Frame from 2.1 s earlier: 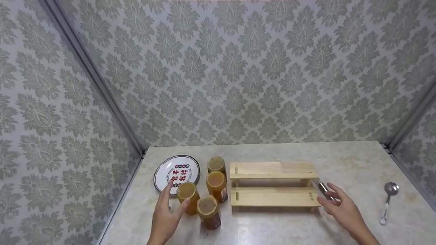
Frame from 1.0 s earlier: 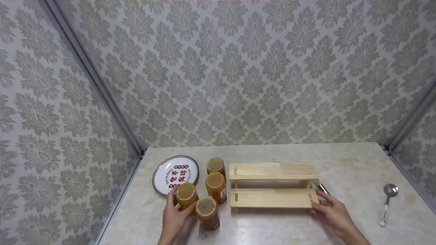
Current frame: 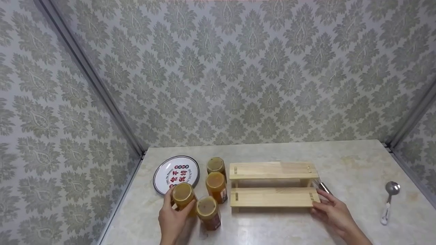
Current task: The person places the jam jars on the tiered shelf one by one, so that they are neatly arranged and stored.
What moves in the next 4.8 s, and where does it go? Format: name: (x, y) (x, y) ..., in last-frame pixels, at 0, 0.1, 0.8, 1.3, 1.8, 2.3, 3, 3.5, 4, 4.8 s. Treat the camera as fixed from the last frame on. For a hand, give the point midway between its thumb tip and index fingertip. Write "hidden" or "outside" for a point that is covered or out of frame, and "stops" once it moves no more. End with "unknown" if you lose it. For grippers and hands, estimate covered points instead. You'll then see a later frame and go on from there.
wide jar of amber jam: (184, 197) (184, 196) (189, 180) (215, 171) (244, 163) (274, 157) (291, 157) stops
left hand: (181, 191) (180, 189) (186, 173) (213, 164) (243, 156) (272, 149) (289, 148) (292, 148) (278, 155) (234, 177)

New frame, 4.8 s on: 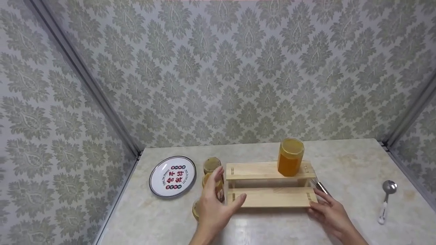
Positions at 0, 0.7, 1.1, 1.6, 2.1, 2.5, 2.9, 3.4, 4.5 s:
dark jam jar with red label: (198, 212) (198, 212) (204, 213) (203, 213) (204, 213) (201, 213) (204, 204) (215, 183) (252, 158)
left hand: (230, 178) (201, 201) (203, 207) (202, 208) (202, 208) (200, 207) (202, 198) (213, 179) (248, 151)

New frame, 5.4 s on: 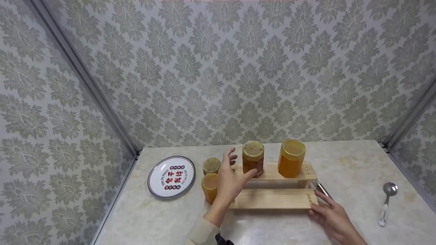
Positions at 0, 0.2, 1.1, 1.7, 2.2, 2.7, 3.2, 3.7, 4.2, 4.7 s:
jar of orange jam: (211, 189) (211, 189) (211, 189) (212, 188) (212, 188) (209, 188) (214, 184) (237, 186) (267, 187) (288, 187)
left hand: (242, 157) (234, 161) (208, 179) (209, 184) (210, 184) (205, 183) (211, 180) (234, 182) (265, 182) (285, 183)

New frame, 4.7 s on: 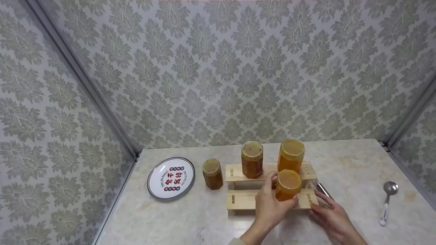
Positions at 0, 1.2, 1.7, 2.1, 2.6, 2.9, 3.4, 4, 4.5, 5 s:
left hand: (285, 184) (273, 186) (238, 172) (213, 164) (208, 167) (209, 168) (209, 169) (204, 168) (202, 168) (217, 173)

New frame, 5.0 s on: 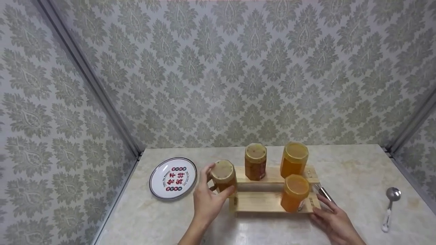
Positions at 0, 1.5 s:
jar of brown jam: (224, 178) (257, 192)
left hand: (220, 174) (255, 188)

